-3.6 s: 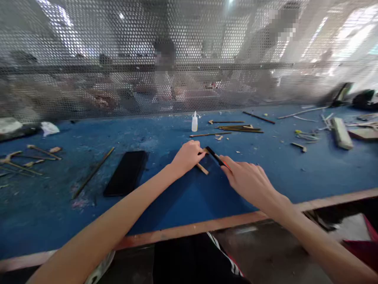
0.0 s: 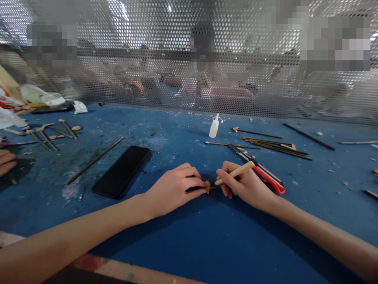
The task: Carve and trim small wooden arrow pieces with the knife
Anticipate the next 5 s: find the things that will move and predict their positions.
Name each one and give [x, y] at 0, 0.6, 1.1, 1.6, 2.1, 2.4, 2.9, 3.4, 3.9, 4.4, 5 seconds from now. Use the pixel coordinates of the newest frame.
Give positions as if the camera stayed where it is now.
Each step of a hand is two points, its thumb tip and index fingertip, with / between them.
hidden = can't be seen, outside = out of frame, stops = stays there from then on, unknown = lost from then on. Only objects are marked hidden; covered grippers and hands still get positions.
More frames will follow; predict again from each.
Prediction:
wooden-handled carving chisel: [233, 174] hidden hidden [235, 173] [225, 181] [235, 169] [227, 178] [234, 171] [239, 172] [240, 183] [247, 194]
small wooden star piece: [208, 187] [207, 190] [207, 190] [229, 183] [222, 190] [228, 179] [223, 187] [227, 181] [230, 179] [223, 185] [215, 182]
left hand: [205, 191]/[207, 189] [288, 156]/[257, 173] [300, 165]/[254, 175] [280, 69]/[296, 84] [245, 29]/[271, 82] [210, 17]/[251, 69] [231, 42]/[241, 76] [232, 42]/[241, 78] [233, 127]/[232, 141] [235, 186]/[221, 206] [217, 188]/[208, 194]
right hand: [215, 171]/[225, 185] [206, 177]/[197, 171] unknown

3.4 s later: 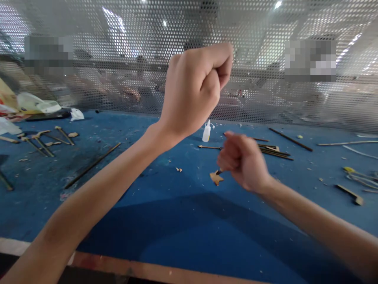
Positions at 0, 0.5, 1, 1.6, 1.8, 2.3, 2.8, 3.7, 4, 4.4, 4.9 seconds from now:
wooden-handled carving chisel: [221, 170] [227, 169] [228, 181] [234, 190] [240, 174] [238, 180] [239, 174] [233, 174] [233, 174] [234, 175] [226, 170]
small wooden star piece: [216, 178] [218, 176] [215, 183] [208, 183] [205, 182] [207, 179] [207, 184] stops
left hand: [207, 76]/[214, 98] [215, 132]/[215, 143] [222, 181]/[211, 201] [208, 186]/[201, 192] [206, 187]/[199, 191] [207, 184]/[202, 188] [200, 183]/[207, 184] [201, 188]/[210, 189] [201, 188]/[210, 188] [202, 188]/[208, 189] [213, 165]/[215, 167]
right hand: [220, 136]/[238, 160] [236, 131]/[252, 159] [243, 140]/[257, 172] [231, 177]/[221, 177] [237, 169]/[224, 170] [227, 178]/[221, 175] [225, 169]/[227, 179] [219, 173]/[225, 183] [218, 175]/[225, 182] [218, 174]/[225, 183] [213, 176]/[220, 181]

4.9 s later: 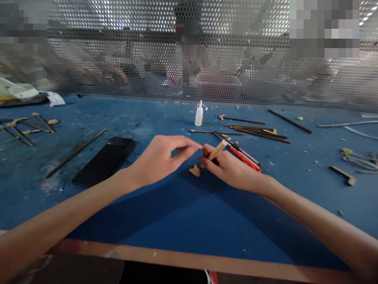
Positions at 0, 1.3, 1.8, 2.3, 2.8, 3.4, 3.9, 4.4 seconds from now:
wooden-handled carving chisel: [214, 153] hidden hidden hidden hidden [198, 170] [210, 177] hidden
small wooden star piece: [195, 170] hidden hidden hidden [201, 180] [196, 175] [208, 181] hidden
left hand: [199, 148]/[203, 150] [215, 130]/[208, 154] unknown
right hand: [201, 160]/[207, 166] [205, 114]/[196, 128] [178, 146]/[193, 157] [175, 146]/[189, 157] [189, 122]/[188, 136] [254, 147]/[249, 166] [249, 152]/[249, 171] [246, 155]/[249, 174]

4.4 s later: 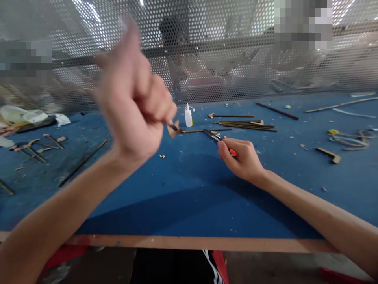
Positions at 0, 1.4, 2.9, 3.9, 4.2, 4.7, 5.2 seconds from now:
wooden-handled carving chisel: hidden [208, 152] [212, 167] [218, 154] [216, 157] [216, 156] [208, 164]
right hand: [220, 143]/[227, 160] [216, 133]/[217, 144] [208, 164]/[209, 169] [204, 152]/[207, 161] [201, 157]/[205, 164] [200, 158]/[205, 164] [197, 167]/[202, 172]

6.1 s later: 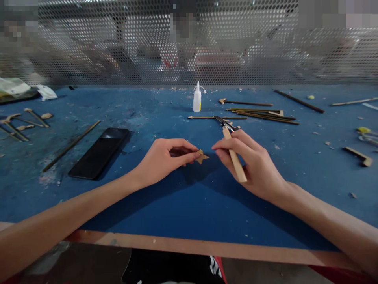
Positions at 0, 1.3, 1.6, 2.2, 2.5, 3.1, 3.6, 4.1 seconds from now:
wooden-handled carving chisel: [233, 153] [230, 171] [232, 166] [233, 159] [236, 159] [235, 157] [234, 160] [232, 176]
small wooden star piece: [201, 156] [205, 166] [204, 163] [204, 154] [201, 153] [198, 164] stops
left hand: [201, 157]/[200, 154] [193, 167]/[205, 165] [198, 158]/[200, 156] [198, 153]/[201, 154] [198, 156]/[200, 156] [199, 166]/[202, 155] [196, 169]/[200, 162] [199, 168]/[198, 165]
right hand: [220, 154]/[213, 149] [213, 169]/[211, 167] [212, 163]/[213, 169] [215, 157]/[212, 158] [220, 151]/[216, 144] [213, 153]/[221, 160] [212, 155]/[222, 165] [211, 167]/[221, 173]

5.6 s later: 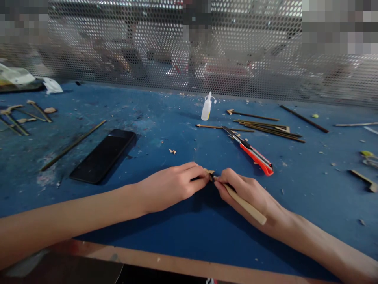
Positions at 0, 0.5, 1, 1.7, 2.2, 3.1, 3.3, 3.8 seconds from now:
red utility knife: [252, 153] [252, 153] [252, 153] [252, 153] [252, 153] [252, 153] [252, 153] [253, 137]
wooden-handled carving chisel: [239, 200] [239, 199] [238, 198] [238, 194] [240, 197] [230, 182] [240, 161] [240, 161]
small wooden star piece: [210, 174] [210, 173] [209, 172] [208, 174] [208, 173] [207, 170] [208, 173] [201, 162]
left hand: [199, 185]/[209, 181] [198, 184]/[209, 181] [198, 185]/[210, 180] [199, 186]/[207, 182] [199, 184]/[209, 179] [200, 182]/[207, 180] [203, 182]/[209, 180] [200, 164]/[202, 160]
right hand: [219, 186]/[221, 190] [218, 184]/[226, 191] [217, 183]/[227, 192] [218, 186]/[221, 184] [227, 188]/[227, 194] [225, 175]/[220, 176] [244, 155]/[236, 143] [247, 145]/[254, 139]

